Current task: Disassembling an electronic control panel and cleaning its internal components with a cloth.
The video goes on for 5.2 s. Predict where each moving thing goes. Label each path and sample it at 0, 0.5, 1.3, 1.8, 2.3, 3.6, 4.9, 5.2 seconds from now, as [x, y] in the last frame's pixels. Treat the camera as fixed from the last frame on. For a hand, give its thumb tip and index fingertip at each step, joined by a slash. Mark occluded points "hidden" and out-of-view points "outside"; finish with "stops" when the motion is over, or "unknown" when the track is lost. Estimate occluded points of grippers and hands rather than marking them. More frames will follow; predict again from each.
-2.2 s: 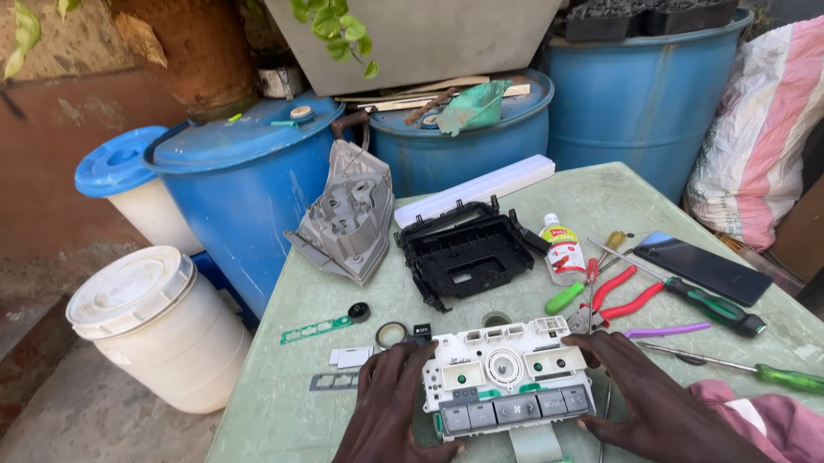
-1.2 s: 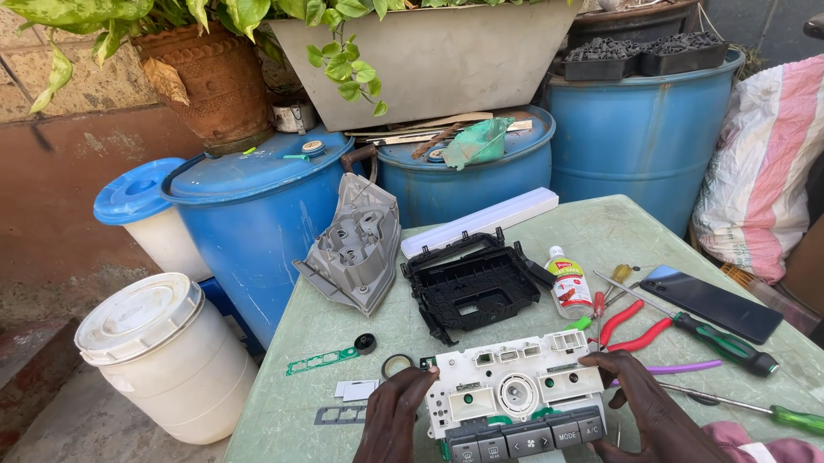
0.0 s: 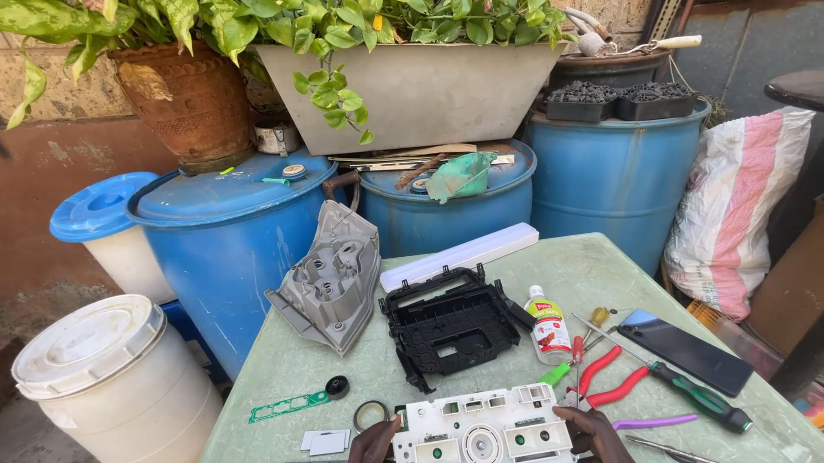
white control panel with grey buttons: [483, 435] [484, 437] [491, 460] outside outside outside outside outside
left hand: [407, 450]/[400, 418] [413, 454]/[406, 425] outside/[414, 426] outside/[418, 451] outside/[423, 459] outside/[428, 455] outside outside/[370, 457]
right hand: [566, 459]/[553, 409] outside/[561, 425] [580, 429]/[557, 418] outside/[557, 443] outside/[559, 456] outside/[560, 421] [573, 457]/[565, 398] [600, 430]/[592, 390]

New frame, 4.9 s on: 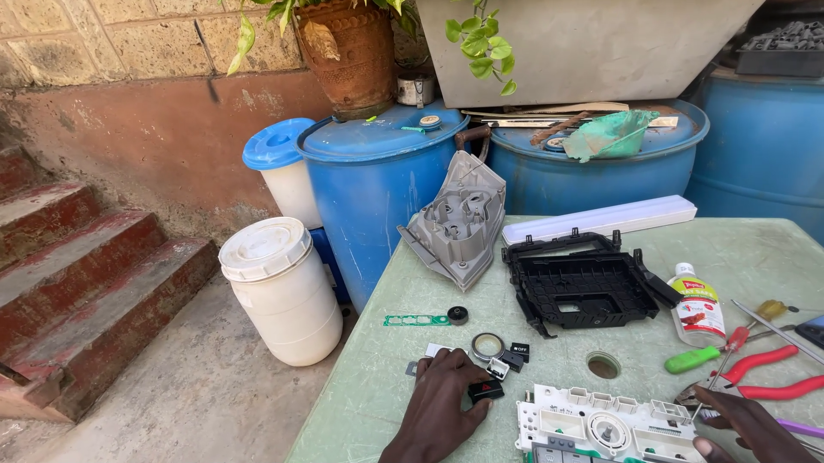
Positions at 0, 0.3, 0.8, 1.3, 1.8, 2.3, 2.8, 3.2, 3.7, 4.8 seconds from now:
black hazard button with red triangle: [485, 390] [486, 372] [638, 380] [694, 392] [687, 391] [675, 398] [673, 404] stops
left hand: [486, 406]/[490, 381] [483, 388]/[493, 366] [635, 396]/[650, 373] [663, 387]/[671, 385] [672, 394]/[677, 381] [658, 399]/[668, 383] [656, 410]/[667, 391] [665, 406]/[670, 390] [654, 411]/[661, 403] [667, 413]/[675, 385]
right hand: [695, 442]/[697, 385] [744, 418]/[741, 376] [701, 407]/[670, 366] [710, 406]/[689, 376] [703, 402]/[682, 384] [686, 410]/[669, 392] [684, 418]/[670, 399] [685, 414]/[668, 398] [686, 417]/[685, 425] [693, 422]/[678, 396]

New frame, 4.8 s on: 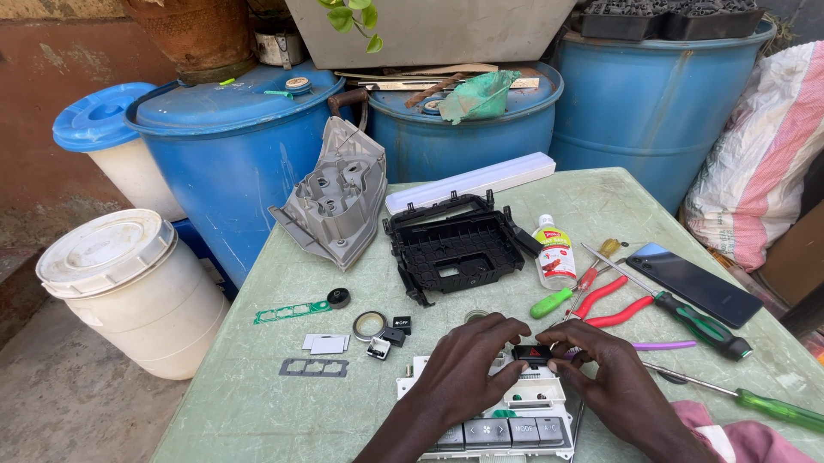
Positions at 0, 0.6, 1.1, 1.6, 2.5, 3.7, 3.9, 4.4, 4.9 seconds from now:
black AUTO button: [393, 336] [393, 336] [393, 336] [393, 336] [394, 333] [510, 348] [527, 333] [502, 332] [496, 346]
left hand: [521, 364]/[528, 335] [516, 359]/[527, 339] [422, 362]/[437, 346] [316, 340]/[332, 309] [403, 340]/[395, 315] [493, 330]/[505, 325] [482, 337]/[491, 318] [472, 350]/[489, 318] [481, 356]/[492, 333]
right hand: [547, 364]/[535, 343] [555, 365]/[533, 348] [565, 362]/[527, 348] [542, 371]/[523, 339] [553, 353]/[541, 322] [518, 366]/[511, 337] [534, 349]/[530, 329] [507, 346]/[508, 327] [501, 358]/[499, 341]

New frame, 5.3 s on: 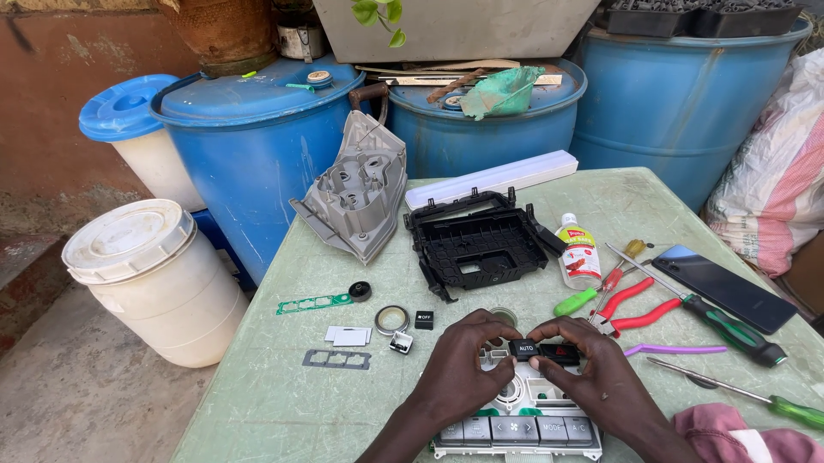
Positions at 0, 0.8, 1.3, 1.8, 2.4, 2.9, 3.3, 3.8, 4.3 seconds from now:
black AUTO button: [524, 349] [524, 347] [524, 350] [524, 353] [519, 351] [518, 353] [520, 353] [500, 354] [499, 355]
left hand: [512, 360]/[524, 339] [485, 346]/[515, 329] [487, 347]/[515, 337] [483, 352]/[514, 337] [474, 398]/[476, 347] [495, 439]/[477, 350] [497, 440]/[479, 353] [495, 441]/[476, 350] [496, 440]/[472, 344]
right hand: [531, 361]/[527, 343] [530, 357]/[515, 340] [529, 360]/[512, 340] [527, 361]/[512, 349] [522, 361]/[510, 352] [522, 362]/[513, 356] [524, 361]/[512, 351] [501, 366]/[484, 346] [505, 366]/[486, 347]

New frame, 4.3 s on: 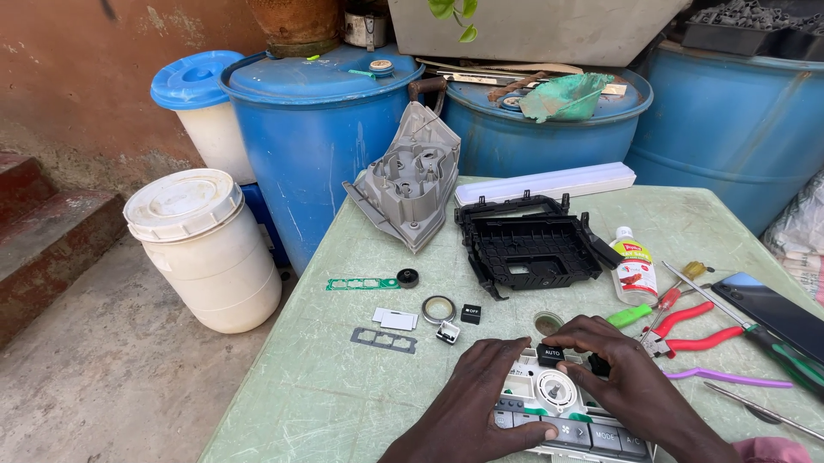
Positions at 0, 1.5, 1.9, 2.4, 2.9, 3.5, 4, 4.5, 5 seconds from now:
black OFF button: [471, 313] [530, 294] [577, 347] [578, 354] [584, 347] [528, 347] [528, 349] [525, 353] [513, 354]
left hand: [553, 435]/[530, 339] [543, 432]/[525, 346] [552, 430]/[533, 342] [552, 428]/[532, 340] [555, 430]/[532, 340] [548, 430]/[503, 307] [550, 431]/[510, 311] [550, 433]/[516, 310] [542, 433]/[527, 352]
right hand: [557, 366]/[537, 345] [533, 309]/[511, 287] [577, 358]/[556, 332] [578, 365]/[557, 338] [583, 358]/[563, 334] [531, 360]/[517, 340] [544, 352]/[521, 340] [572, 356]/[528, 346] [476, 290]/[468, 275]

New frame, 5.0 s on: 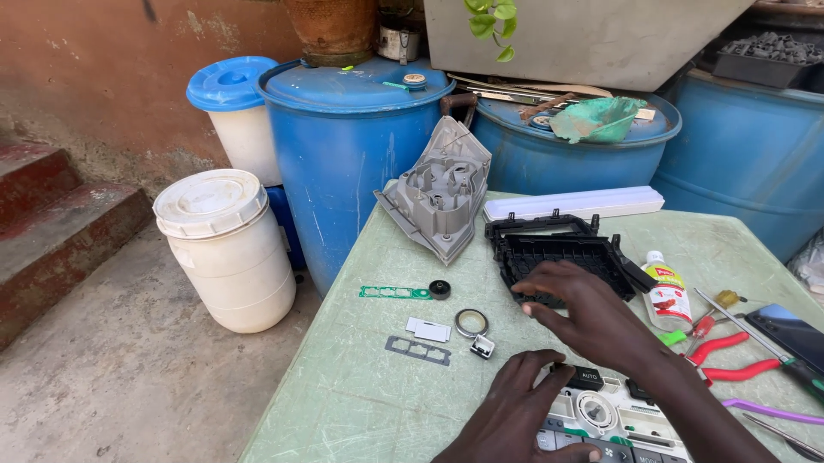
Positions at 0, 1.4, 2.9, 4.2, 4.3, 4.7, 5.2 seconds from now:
white control panel with grey buttons: [601, 419] [620, 420] [613, 415] [617, 416] [622, 412] [612, 415] [620, 425]
black air recirculation button with white back: [483, 346] [609, 355] [624, 374] [621, 380] stops
left hand: [596, 453]/[575, 371] [602, 435]/[604, 367] [605, 448]/[589, 359] [604, 444]/[579, 343] [596, 415]/[571, 331] [577, 409]/[571, 337] [594, 450]/[570, 342]
right hand: [521, 307]/[511, 291] [602, 377]/[581, 351] [620, 386]/[607, 362] [662, 389]/[620, 358] [654, 396]/[609, 374] [620, 404]/[587, 365] outside

